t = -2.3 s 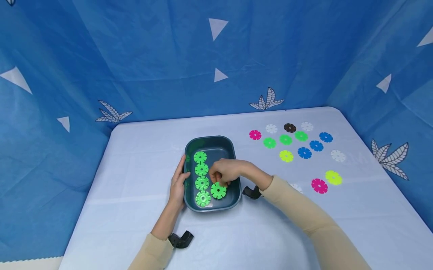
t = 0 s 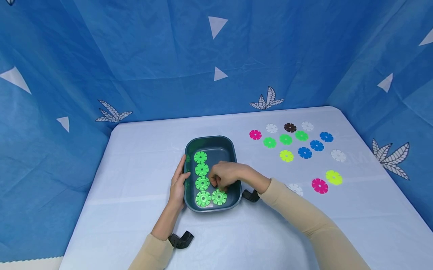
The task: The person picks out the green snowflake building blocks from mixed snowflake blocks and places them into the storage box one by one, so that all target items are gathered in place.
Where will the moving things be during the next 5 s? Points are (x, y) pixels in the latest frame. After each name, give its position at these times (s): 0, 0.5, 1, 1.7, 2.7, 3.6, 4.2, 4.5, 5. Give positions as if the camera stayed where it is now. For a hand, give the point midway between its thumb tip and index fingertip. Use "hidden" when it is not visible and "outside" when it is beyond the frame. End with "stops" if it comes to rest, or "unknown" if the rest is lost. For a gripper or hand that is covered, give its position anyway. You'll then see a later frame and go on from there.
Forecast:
green snowflake block: (269, 143) (269, 143) (269, 143) (269, 142) (269, 144) (239, 146) (215, 164) (213, 171) (215, 176)
right hand: (218, 190) (235, 164) (273, 138) (271, 143) (274, 142) (243, 143) (216, 160) (213, 167) (216, 172)

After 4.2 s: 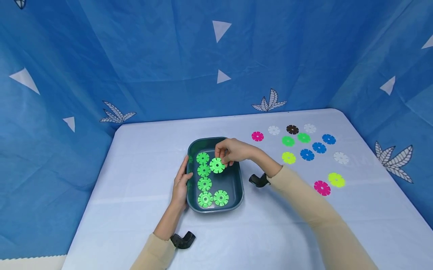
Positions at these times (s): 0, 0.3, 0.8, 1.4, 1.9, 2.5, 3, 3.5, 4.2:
green snowflake block: (217, 165) (215, 172) (218, 176) (219, 180) stops
right hand: (219, 161) (215, 167) (218, 173) (219, 176) (220, 177) (220, 177) (220, 178) (214, 169) (279, 135)

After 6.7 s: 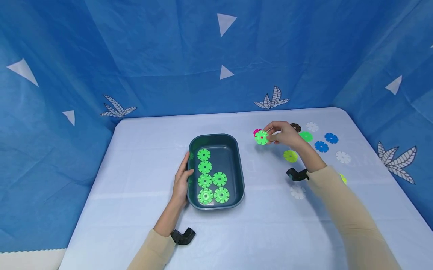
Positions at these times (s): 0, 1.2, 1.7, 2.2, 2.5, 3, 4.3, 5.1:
green snowflake block: (262, 137) (215, 159) (218, 165) stops
right hand: (266, 135) (215, 155) (220, 161) (220, 163) (220, 163) (219, 162) (312, 126) (310, 135)

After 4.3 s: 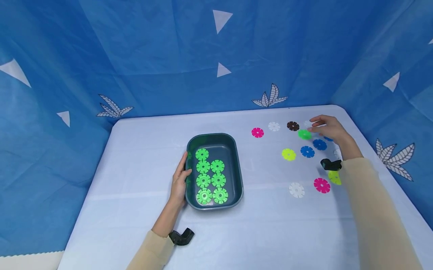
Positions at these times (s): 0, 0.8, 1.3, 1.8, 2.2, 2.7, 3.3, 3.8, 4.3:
green snowflake block: (304, 134) (304, 133) (305, 134) (300, 132) (267, 129) (224, 138) (214, 149) (213, 152) hidden
right hand: (310, 124) (308, 133) (311, 131) (307, 129) (271, 125) (226, 133) (214, 143) (212, 148) unknown

